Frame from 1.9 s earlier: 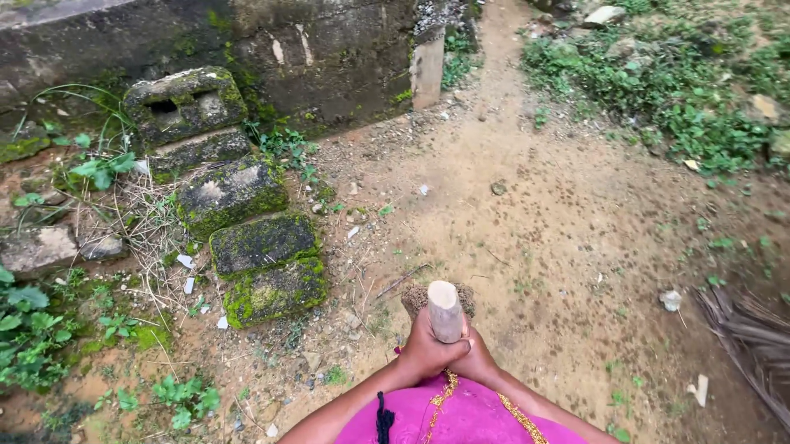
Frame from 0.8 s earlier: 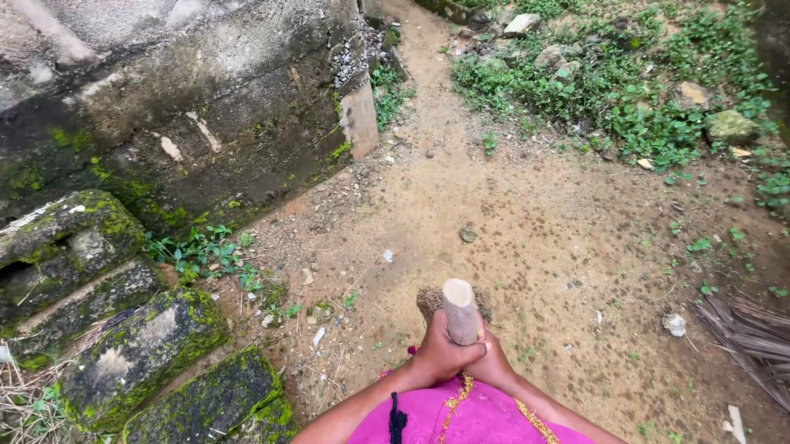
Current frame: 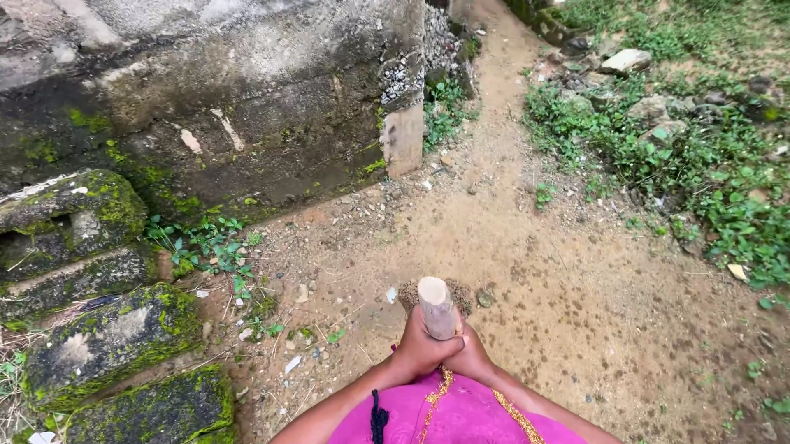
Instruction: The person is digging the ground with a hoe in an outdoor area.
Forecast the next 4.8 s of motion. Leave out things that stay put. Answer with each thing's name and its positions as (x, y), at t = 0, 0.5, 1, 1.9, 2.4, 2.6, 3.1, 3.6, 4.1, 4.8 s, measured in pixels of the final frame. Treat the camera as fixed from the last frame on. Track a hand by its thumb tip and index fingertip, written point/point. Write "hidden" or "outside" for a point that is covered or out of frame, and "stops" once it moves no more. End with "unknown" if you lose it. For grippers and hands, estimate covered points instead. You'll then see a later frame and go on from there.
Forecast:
wooden-handled hoe: (438, 312) (466, 241) (467, 170) (493, 93) (515, 71) (517, 52) (522, 27) (539, 2) outside outside
left hand: (461, 339)/(457, 320) (484, 257)/(482, 246) (475, 173)/(475, 170) (511, 88)/(509, 81) (528, 61)/(527, 60) (528, 40)/(527, 39) (532, 18)/(531, 18) outside outside outside
right hand: (430, 345)/(428, 316) (457, 279)/(458, 251) (455, 207)/(458, 190) (486, 127)/(485, 111) (506, 106)/(505, 96) (508, 88)/(508, 79) (511, 55)/(516, 44) (530, 29)/(531, 18) (536, 15)/(535, 7) outside

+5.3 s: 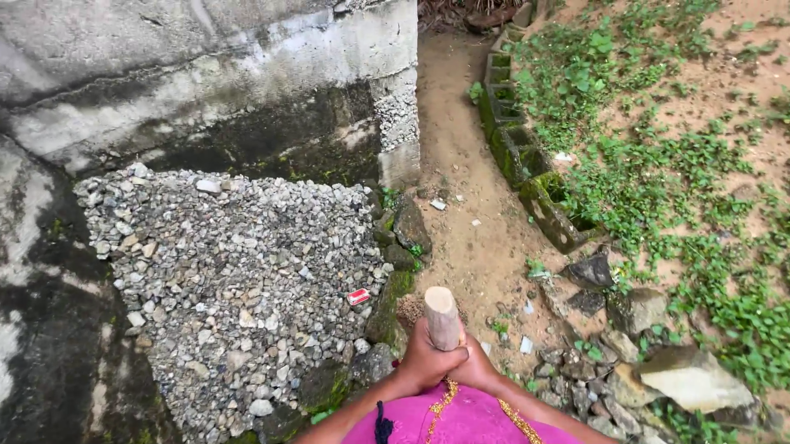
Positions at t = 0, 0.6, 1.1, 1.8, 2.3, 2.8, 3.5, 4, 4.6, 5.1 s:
wooden-handled hoe: (442, 321) (502, 252) (514, 174) (503, 117) (514, 88) (505, 63) (482, 28) (484, 6) outside outside
left hand: (464, 351)/(459, 333) (527, 266)/(524, 254) (528, 182)/(526, 178) (516, 111)/(516, 109) (533, 79)/(531, 75) (522, 54)/(521, 50) (496, 20)/(494, 16) outside outside outside
right hand: (435, 359)/(433, 327) (488, 287)/(485, 266) (499, 215)/(503, 193) (493, 158)/(491, 146) (508, 123)/(503, 110) (502, 98)/(497, 89) (478, 57)/(476, 44) (482, 30)/(478, 16) (485, 22)/(481, 14) (466, 5)/outside

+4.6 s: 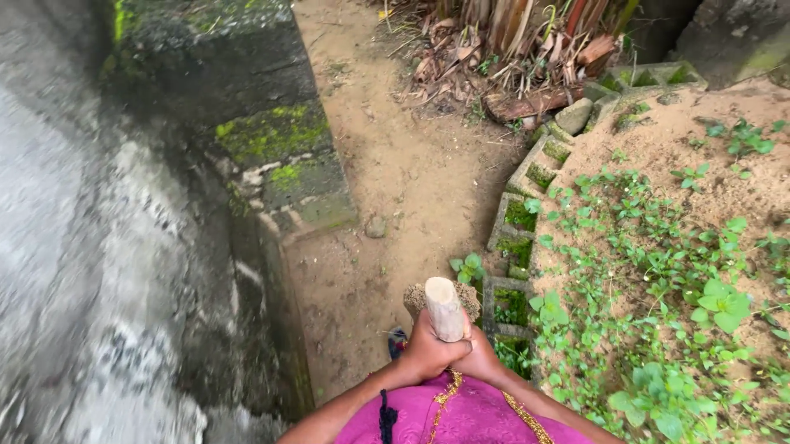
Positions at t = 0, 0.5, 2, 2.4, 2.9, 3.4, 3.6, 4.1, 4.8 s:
wooden-handled hoe: (444, 312) (436, 209) (472, 71) (482, 56) (512, 36) (544, 38) outside outside (556, 48)
left hand: (469, 344)/(465, 331) (442, 216)/(442, 210) (472, 58)/(472, 55) (481, 45)/(483, 43) (515, 24)/(515, 20) (542, 25)/(541, 23) outside outside (547, 32)/(549, 30)
right hand: (440, 352)/(436, 321) (423, 243)/(427, 222) (457, 107)/(463, 96) (465, 89)/(471, 81) (496, 69)/(499, 61) (519, 81)/(532, 65) (534, 43)/(552, 25) (539, 33)/(544, 34) (532, 70)/(548, 68)

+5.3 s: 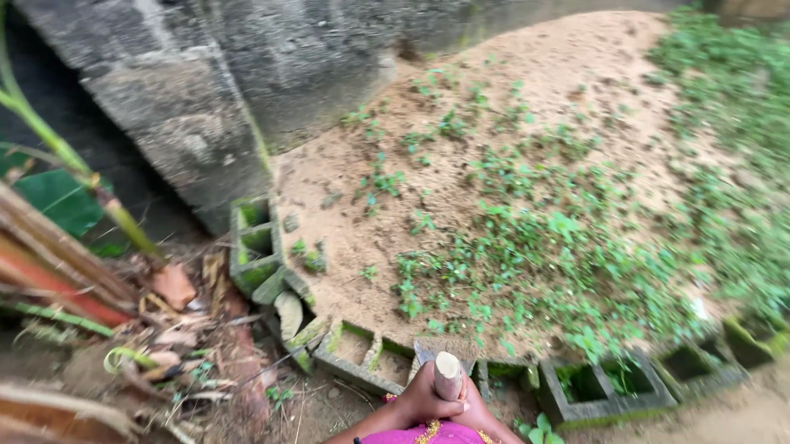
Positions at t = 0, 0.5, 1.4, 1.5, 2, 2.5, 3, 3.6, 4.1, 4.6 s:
wooden-handled hoe: (447, 376) (462, 413) outside outside outside outside outside outside outside outside
left hand: (465, 408)/(459, 397) outside outside outside outside outside outside outside outside outside
right hand: (431, 392)/(436, 364) (441, 431)/(453, 401) outside outside outside outside outside outside outside outside

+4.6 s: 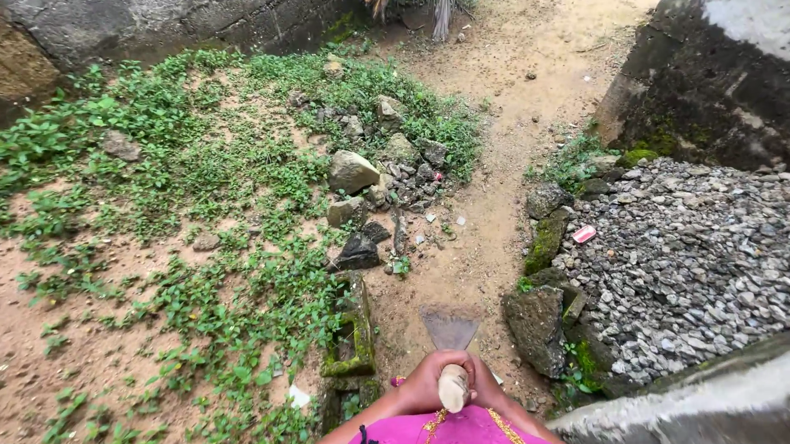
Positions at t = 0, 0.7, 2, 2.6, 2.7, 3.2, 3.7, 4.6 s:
wooden-handled hoe: (452, 366) (472, 235) (493, 115) (533, 88) (535, 83) (534, 52) (531, 35) (569, 13)
left hand: (475, 400)/(465, 384) (497, 234)/(486, 226) (505, 104)/(502, 100) (549, 69)/(544, 65) (551, 65)/(547, 62) (544, 34)/(542, 31) (542, 19)/(540, 15) outside
right hand: (448, 387)/(447, 361) (468, 262)/(462, 240) (488, 139)/(488, 129) (523, 116)/(522, 111) (527, 111)/(528, 101) (526, 80)/(529, 71) (525, 61)/(526, 53) (560, 39)/(560, 35)

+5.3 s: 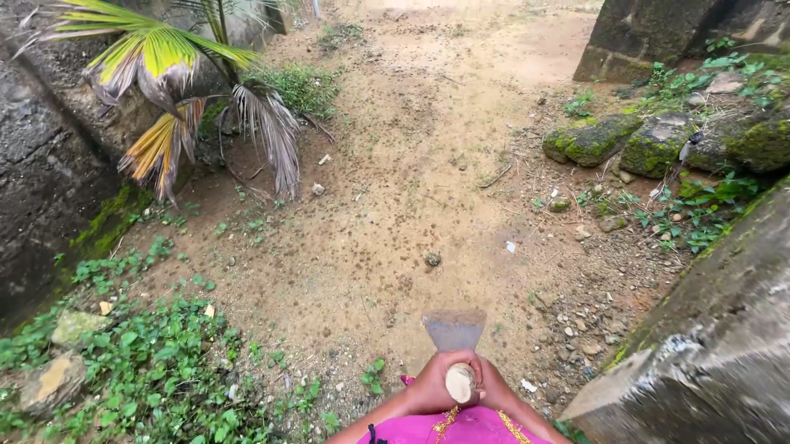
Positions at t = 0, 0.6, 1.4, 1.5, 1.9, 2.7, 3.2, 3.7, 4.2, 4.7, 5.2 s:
wooden-handled hoe: (458, 365) (448, 294) (504, 240) (507, 234) (497, 187) (486, 127) (497, 107) (480, 82) (463, 65) (465, 44) (474, 37)
left hand: (483, 397)/(475, 384) (469, 305)/(463, 294) (524, 237)/(519, 228) (525, 230)/(521, 220) (509, 176)/(505, 171) (503, 112)/(497, 108) (513, 93)/(508, 90) (491, 66)/(487, 63) (474, 51)/(470, 48) (477, 31)/(474, 29) (485, 23)/(481, 21)
right hand: (457, 392)/(455, 369) (447, 329)/(446, 307) (496, 271)/(499, 257) (499, 267)/(500, 254) (490, 215)/(494, 203) (483, 151)/(480, 143) (493, 131)/(490, 126) (478, 106)/(477, 99) (463, 87)/(460, 80) (464, 65)/(460, 59) (473, 57)/(470, 53)

